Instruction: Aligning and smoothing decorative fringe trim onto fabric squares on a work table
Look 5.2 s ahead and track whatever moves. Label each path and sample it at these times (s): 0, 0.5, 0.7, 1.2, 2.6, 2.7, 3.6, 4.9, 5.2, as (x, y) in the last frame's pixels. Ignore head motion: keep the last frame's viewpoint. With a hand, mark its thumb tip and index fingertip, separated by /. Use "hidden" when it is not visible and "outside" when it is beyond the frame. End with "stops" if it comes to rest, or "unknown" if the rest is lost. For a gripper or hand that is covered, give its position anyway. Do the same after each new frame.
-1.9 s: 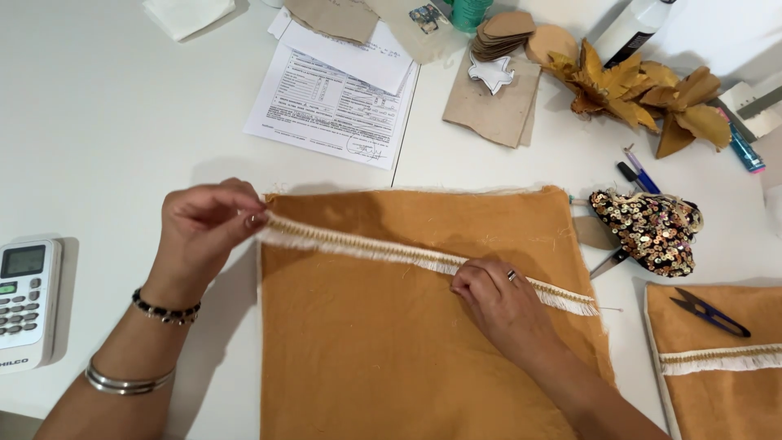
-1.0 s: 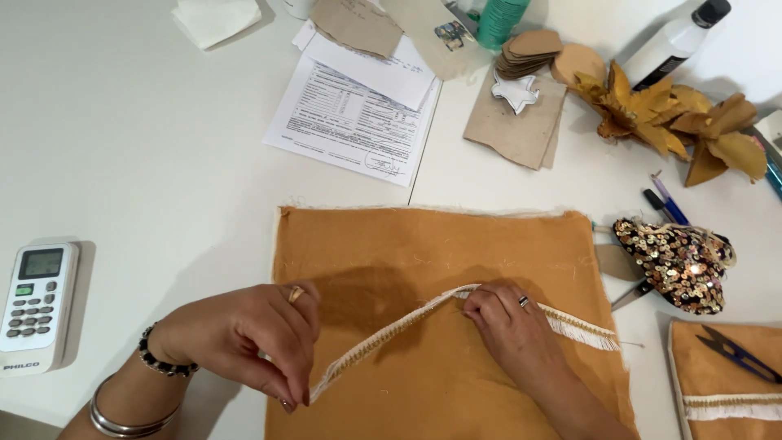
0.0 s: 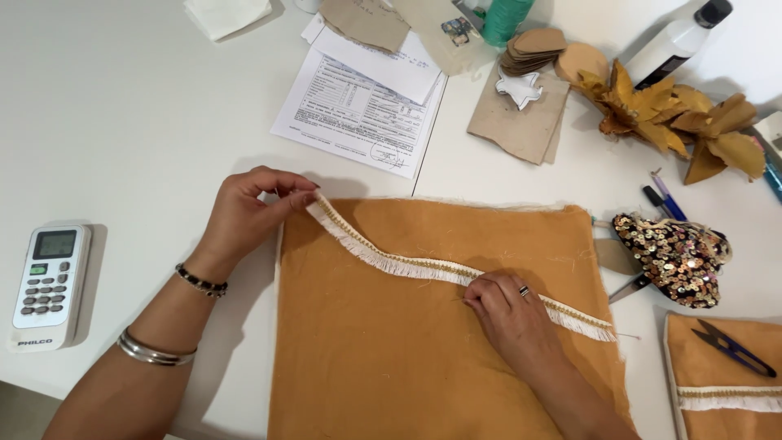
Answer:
white and gold fringe trim: (446, 271) (447, 269) (446, 272) (436, 278) (452, 285) (442, 279) (396, 253) (455, 280) (452, 270)
left hand: (310, 196)/(313, 187) (303, 186)/(301, 179) (298, 190)/(294, 179) (285, 194)/(285, 196) (322, 225)/(314, 226) (321, 220)/(311, 224) (322, 220)/(313, 224) (448, 367)/(442, 271) (441, 350)/(439, 262)
right hand: (475, 294)/(474, 297) (473, 297)/(477, 296) (476, 296)/(478, 293) (482, 294)/(482, 293) (487, 318)/(469, 315) (457, 291)/(441, 282) (396, 242)/(394, 239) (479, 296)/(470, 269) (468, 318)/(466, 277)

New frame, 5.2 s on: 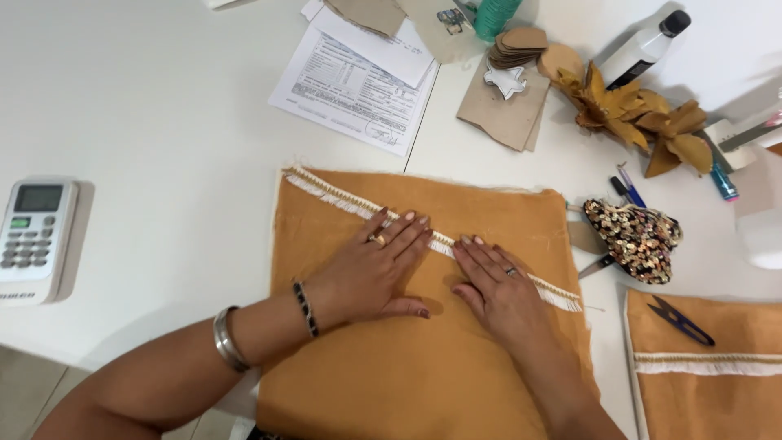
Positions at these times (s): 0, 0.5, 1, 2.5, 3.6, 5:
white and gold fringe trim: (440, 242) (441, 236) (438, 233) (439, 252) (418, 244) (422, 246)
left hand: (428, 315)/(429, 234) (432, 300)/(432, 226) (431, 300)/(429, 217) (342, 258)/(309, 180) (298, 184)/(302, 175) (299, 186)/(302, 178)
right hand: (453, 288)/(452, 250) (451, 283)/(456, 241) (451, 279)/(458, 239) (551, 348)/(563, 306) (333, 185)/(329, 178) (327, 195)/(326, 189)

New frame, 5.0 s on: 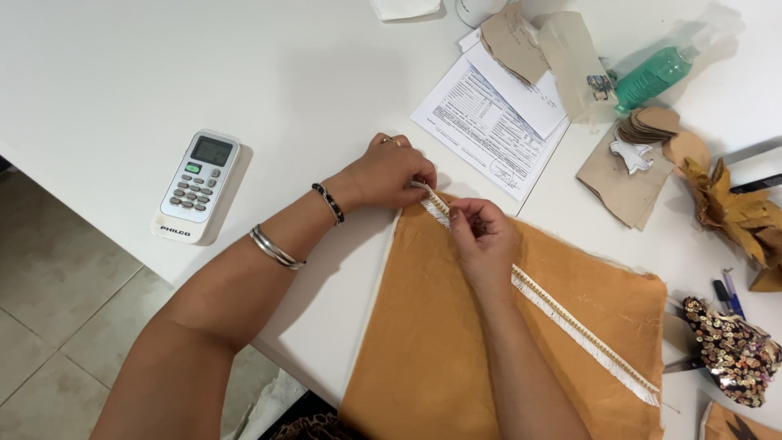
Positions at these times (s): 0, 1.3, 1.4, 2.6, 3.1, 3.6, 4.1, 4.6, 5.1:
white and gold fringe trim: (530, 288) (528, 288) (528, 289) (533, 291) (535, 291) (500, 261) (546, 304) stops
left hand: (422, 196)/(426, 189) (430, 193)/(430, 194) (432, 193)/(434, 195) (433, 191)/(427, 196) (433, 191)/(433, 194) (414, 187)/(427, 156) (472, 277)/(471, 212) (481, 282)/(461, 212) (442, 247)/(450, 183)
right hand: (453, 213)/(453, 208) (448, 212)/(449, 207) (448, 211)/(448, 208) (441, 210)/(459, 207) (442, 209)/(460, 206) (527, 228)/(532, 214) (652, 438)/(680, 396) (608, 434)/(651, 392) outside/(696, 416)

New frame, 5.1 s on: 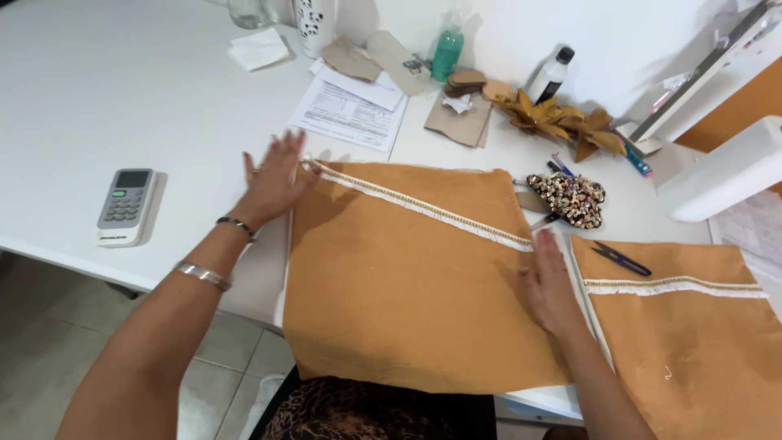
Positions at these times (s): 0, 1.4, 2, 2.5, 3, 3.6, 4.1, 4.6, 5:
white and gold fringe trim: (418, 207) (413, 199) (403, 207) (399, 204) (397, 204) (400, 205) stops
mustard fabric square: (415, 269) (379, 263) (390, 274) (383, 266) (377, 263) (379, 264) (380, 263) (381, 267) (384, 270)
left hand: (315, 173)/(305, 131) (301, 167)/(284, 175) (278, 190)/(255, 203) (271, 210)/(252, 220) (267, 216)/(245, 229) (267, 215)/(248, 228) (267, 216)/(253, 226) (266, 209)/(252, 218) (264, 211)/(253, 219)
right hand: (521, 262)/(539, 230) (483, 395)/(486, 370) (509, 409)/(512, 402) (508, 418)/(515, 408) (532, 430)/(531, 425) (505, 414)/(496, 413) (511, 408)/(505, 408) (499, 408)/(496, 407) (497, 407)/(496, 403)

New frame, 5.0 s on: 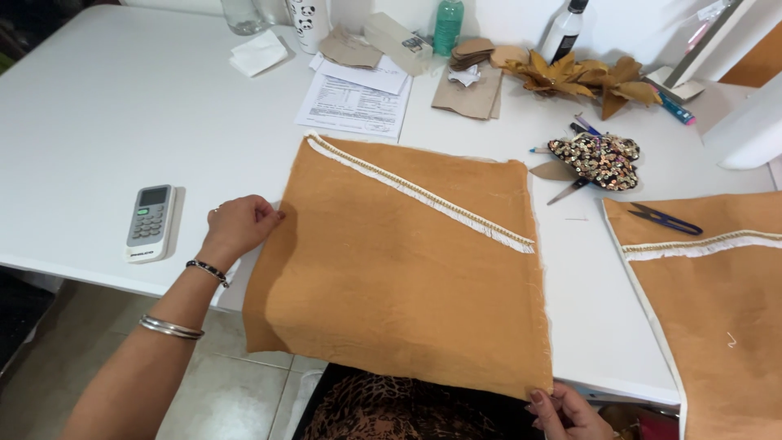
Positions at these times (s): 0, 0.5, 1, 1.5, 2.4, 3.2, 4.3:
white and gold fringe trim: (419, 194) (424, 208) (417, 211) (417, 214) (447, 269) (387, 247) (387, 247)
mustard fabric square: (406, 259) (419, 270) (373, 263) (363, 258) (426, 220) (381, 206) (381, 206)
left hand: (280, 213)/(270, 223) (285, 244)/(274, 254) (271, 175)/(262, 179) (259, 240)/(230, 230) (507, 97)/(528, 94) (346, 363)/(360, 305) (298, 324)/(319, 301)
right hand: (538, 390)/(536, 386) (572, 393)/(568, 390) (534, 409)/(530, 407) (494, 213)/(505, 198) (327, 382)/(330, 400) (464, 380)/(462, 318) (524, 355)/(532, 313)

